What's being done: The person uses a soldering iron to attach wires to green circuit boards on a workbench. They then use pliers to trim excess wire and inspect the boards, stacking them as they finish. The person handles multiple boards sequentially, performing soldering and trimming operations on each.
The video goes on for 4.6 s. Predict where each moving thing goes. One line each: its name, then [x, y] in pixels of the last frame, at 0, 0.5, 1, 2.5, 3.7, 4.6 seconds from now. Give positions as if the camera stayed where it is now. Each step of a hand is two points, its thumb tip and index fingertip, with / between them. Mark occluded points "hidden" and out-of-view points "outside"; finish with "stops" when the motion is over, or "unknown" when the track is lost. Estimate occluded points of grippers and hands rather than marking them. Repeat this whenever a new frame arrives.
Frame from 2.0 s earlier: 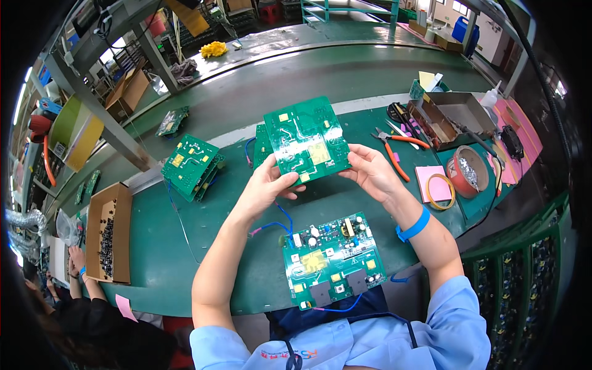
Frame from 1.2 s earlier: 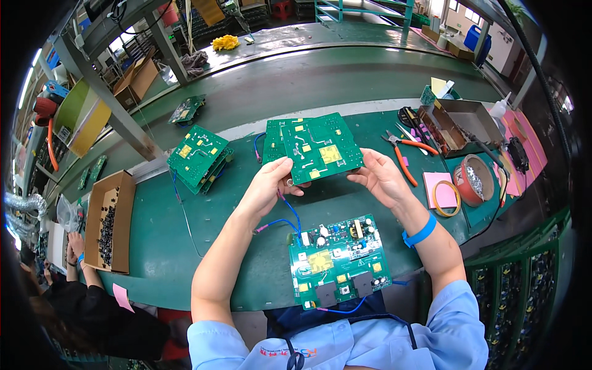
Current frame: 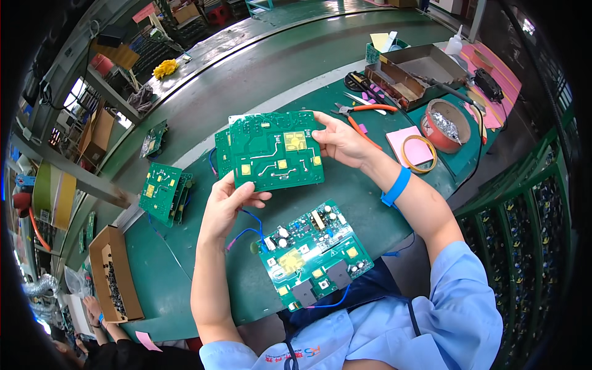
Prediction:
green circuit board with blue wires: [277, 151] [279, 148] [285, 150] [279, 148] [288, 147] [282, 173]
left hand: [250, 181]/[258, 170] [258, 184]/[263, 173] [268, 185]/[272, 175] [267, 185]/[269, 170] [264, 187]/[270, 175] [230, 166]/[239, 165]
right hand: [312, 132]/[299, 116] [315, 122]/[304, 112] [311, 124]/[305, 114] [312, 132]/[302, 109] [321, 116]/[305, 112] [307, 141]/[294, 129]

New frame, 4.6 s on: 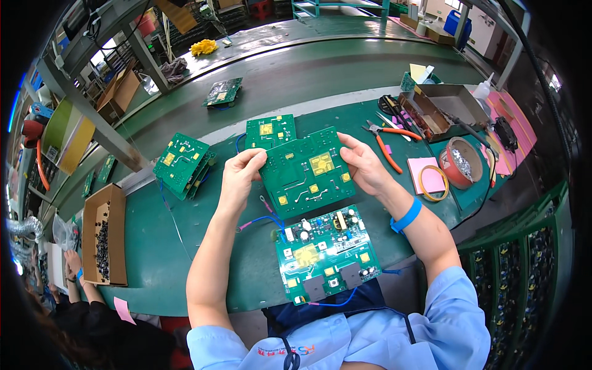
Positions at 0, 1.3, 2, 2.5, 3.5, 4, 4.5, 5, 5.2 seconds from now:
green circuit board with blue wires: [307, 173] [332, 241] [328, 256] stops
green circuit board with blue wires: [270, 133] [270, 133] [270, 133] [275, 143] [310, 142] [322, 141] [322, 146] stops
green circuit board with blue wires: [223, 92] [223, 92] [223, 92] [223, 92] [223, 92] [223, 92] [223, 92] [284, 64] [282, 73]
left hand: [263, 154]/[270, 155] [267, 234]/[273, 227] [251, 162]/[244, 161] [257, 157]/[250, 155] [272, 157]/[277, 146] [278, 137]/[282, 137] [257, 87]/[256, 87] [265, 80]/[269, 82] [262, 85]/[259, 86]
right hand: [342, 148]/[329, 134] [387, 223]/[374, 223] [346, 141]/[337, 133] [312, 152]/[308, 144] [344, 123]/[331, 122] [352, 144]/[346, 134] [350, 150]/[346, 143] stops

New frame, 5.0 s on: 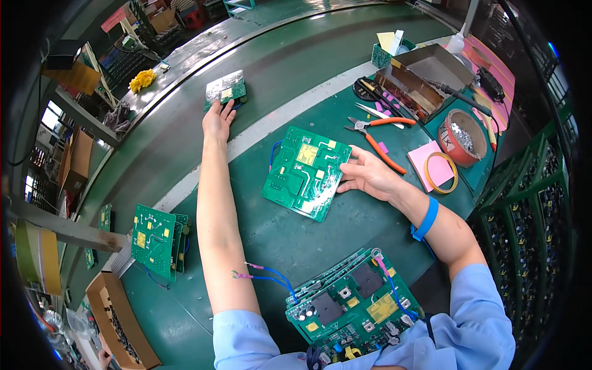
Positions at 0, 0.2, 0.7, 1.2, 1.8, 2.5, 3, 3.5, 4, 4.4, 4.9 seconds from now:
green circuit board with blue wires: [306, 173] [306, 173] [306, 173] [306, 167] [300, 175] [307, 184] [308, 183] [324, 184] [324, 185] [312, 202] [280, 216]
green circuit board with blue wires: [226, 90] [227, 100] [233, 100] [221, 132] [221, 197] stops
left hand: [215, 99]/[220, 99] [213, 107]/[210, 108] [219, 116]/[215, 109] [213, 150]/[209, 139] [228, 208]/[227, 200] [264, 197]/[270, 187] [272, 203]/[275, 187] [293, 226]/[296, 199] [277, 208]/[285, 194] [238, 196]/[274, 189] [242, 212]/[258, 196]
right hand: [341, 164]/[332, 152] [341, 164]/[333, 154] [339, 161]/[331, 155] [344, 151]/[334, 146] [343, 153]/[331, 148] [343, 157]/[329, 149] [346, 160]/[330, 142] [350, 145]/[332, 137] [351, 145]/[333, 135] [336, 162]/[318, 142] [313, 159]/[294, 127]

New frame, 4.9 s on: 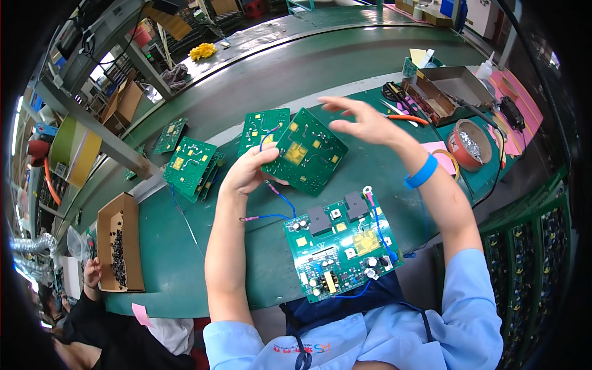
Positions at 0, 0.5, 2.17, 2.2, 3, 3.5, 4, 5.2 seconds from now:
green circuit board with blue wires: [304, 152] [289, 119] [289, 123] [289, 123] [290, 123] [290, 120] [286, 119] [351, 240]
orange-handled cutting pliers: [403, 118] [394, 128] [324, 133] [324, 136] [318, 145] [381, 118] [390, 121] [389, 123]
left hand: [276, 147]/[290, 144] [252, 127]/[270, 119] [264, 132]/[273, 125] [264, 133]/[272, 125] [265, 133]/[275, 126] [258, 131]/[270, 123] [278, 209]/[269, 159] [322, 304]/[328, 258]
right hand: [338, 124]/[329, 100] [396, 145]/[403, 116] [341, 155]/[337, 130] [342, 154]/[338, 128] [340, 159]/[333, 137] [378, 134]/[391, 110] [372, 120]/[377, 107] [367, 190]/[346, 176]

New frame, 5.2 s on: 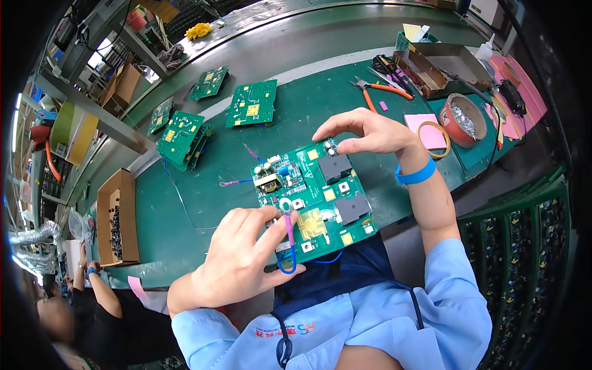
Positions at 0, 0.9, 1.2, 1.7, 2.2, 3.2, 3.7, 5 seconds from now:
green circuit board with blue wires: [319, 202] [298, 192] [311, 204] stops
green circuit board with blue wires: [252, 104] [252, 104] [252, 104] [256, 104] [282, 100] [291, 95] stops
left hand: [291, 268]/[292, 217] [244, 197]/[258, 165] [242, 190]/[259, 150] [251, 103]/[233, 100] [262, 105]/[261, 102] [263, 100]/[270, 96] [263, 99]/[268, 97] [262, 100]/[267, 101]
right hand: [338, 152]/[318, 139] [361, 217]/[352, 187] [375, 239]/[363, 207] [318, 113]/[318, 111] [317, 115]/[321, 103] [328, 94]/[320, 84] [331, 92]/[322, 83] [327, 102]/[320, 85]

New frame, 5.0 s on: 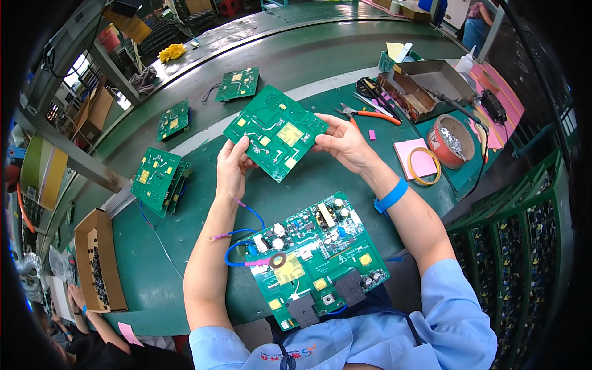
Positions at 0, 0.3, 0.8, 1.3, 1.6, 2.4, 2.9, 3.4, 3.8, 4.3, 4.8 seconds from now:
green circuit board with blue wires: [276, 133] [276, 133] [271, 154] [278, 167] [281, 168] [280, 168] [279, 169] [281, 168] [281, 173] [264, 171] [275, 165]
green circuit board with blue wires: [238, 84] [238, 84] [238, 84] [238, 84] [269, 70] [304, 96] [315, 110] stops
green circuit board with blue wires: [173, 120] [173, 120] [173, 120] [173, 120] [173, 120] [173, 120] [209, 93] [259, 62] [310, 94] [293, 98] [293, 98]
left hand: [245, 136]/[251, 137] [246, 137]/[251, 135] [245, 141]/[251, 148] [236, 101]/[234, 104] [235, 90]/[241, 93] [273, 111]/[276, 113] [222, 101]/[195, 102] [263, 85]/[244, 72] [316, 117]/[300, 89] [172, 242]/[171, 233] [166, 289]/[163, 285]
right hand: [318, 138]/[308, 117] [318, 138]/[308, 117] [310, 166]/[306, 163] [306, 173]/[309, 176] [305, 175]/[308, 178] [309, 175]/[313, 179] [306, 176]/[309, 180] [305, 176]/[309, 179] [309, 175]/[312, 178] [298, 174]/[302, 177] [295, 172]/[297, 175]

